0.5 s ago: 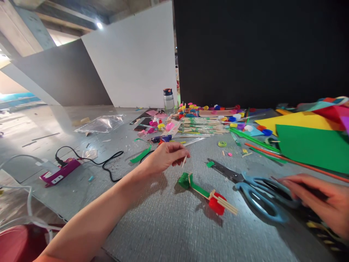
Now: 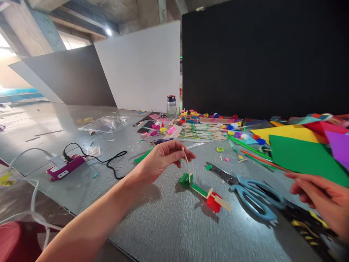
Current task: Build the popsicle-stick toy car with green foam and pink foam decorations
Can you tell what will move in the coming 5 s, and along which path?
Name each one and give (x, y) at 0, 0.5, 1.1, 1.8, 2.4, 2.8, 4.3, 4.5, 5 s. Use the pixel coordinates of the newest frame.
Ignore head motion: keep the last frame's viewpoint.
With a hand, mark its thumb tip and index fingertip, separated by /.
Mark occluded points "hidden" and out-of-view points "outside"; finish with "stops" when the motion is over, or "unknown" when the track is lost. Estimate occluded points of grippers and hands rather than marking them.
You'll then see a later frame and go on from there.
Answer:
short wooden stick: (185, 155) (175, 167) (163, 145) (171, 155) (171, 158) (174, 156) (176, 157) (176, 156) hidden
long orange strip: (257, 162) (257, 162) (257, 162) (257, 162) (257, 162) (257, 162) (258, 158) (262, 159) (287, 156)
left hand: (188, 152)/(188, 155) (175, 157)/(178, 162) (164, 141)/(164, 145) (174, 150)/(174, 154) (174, 150)/(173, 155) (178, 150)/(175, 156) (179, 151)/(177, 155) (178, 151)/(177, 155) (180, 147)/(178, 149)

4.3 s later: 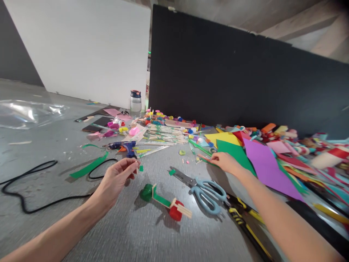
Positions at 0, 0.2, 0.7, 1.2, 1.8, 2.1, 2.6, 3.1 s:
short wooden stick: (137, 168) (137, 167) hidden hidden (204, 243) (204, 245) (203, 241) (187, 191)
long orange strip: (210, 162) (213, 162) (231, 165) (253, 175) (252, 168) (231, 160) (218, 158) (204, 124)
left hand: (141, 161)/(139, 165) (140, 162)/(139, 165) (143, 160)/(141, 162) (222, 219)/(215, 226) (223, 232)/(217, 242) (219, 234)/(217, 247) (216, 232)/(218, 244) (197, 195)/(198, 197)
right hand: (210, 160)/(212, 158) (211, 160)/(213, 158) (225, 166)/(219, 164) (241, 201)/(224, 197) (225, 201)/(216, 200) (230, 204)/(226, 201) (213, 200)/(212, 214) (205, 196)/(207, 197)

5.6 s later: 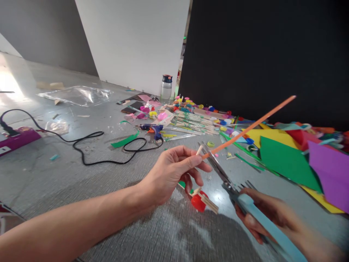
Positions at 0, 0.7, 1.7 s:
long orange strip: (246, 131) (237, 133) (231, 140)
right hand: (240, 215)/(237, 213) (229, 213)/(235, 220) (228, 208)/(232, 219)

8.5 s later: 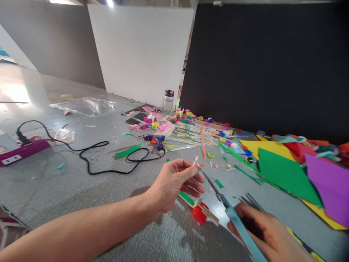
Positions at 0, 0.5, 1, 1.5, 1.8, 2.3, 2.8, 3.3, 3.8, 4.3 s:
short wooden stick: (195, 162) (194, 160) (218, 189) (231, 217) (233, 222) (238, 224) (236, 214) (220, 190) hidden hidden
light blue scissors: (230, 210) (229, 206) (229, 202) (238, 202) stops
small orange snippet: hidden (200, 165) (226, 197) (238, 224) hidden hidden hidden hidden hidden hidden
left hand: (205, 165)/(197, 172) (203, 164)/(196, 170) (222, 196)/(218, 202) (231, 228)/(233, 234) (225, 226)/(226, 239) (256, 238)/(240, 248) (243, 222)/(233, 229) (213, 189)/(212, 196) (226, 189)/(226, 198) (241, 228)/(243, 232)

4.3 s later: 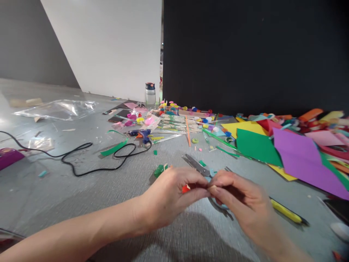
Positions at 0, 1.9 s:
blue hot glue gun: (142, 134) (148, 117)
left hand: (210, 191)/(212, 194) (142, 148)/(144, 147)
right hand: (215, 185)/(216, 196) (153, 122)/(155, 125)

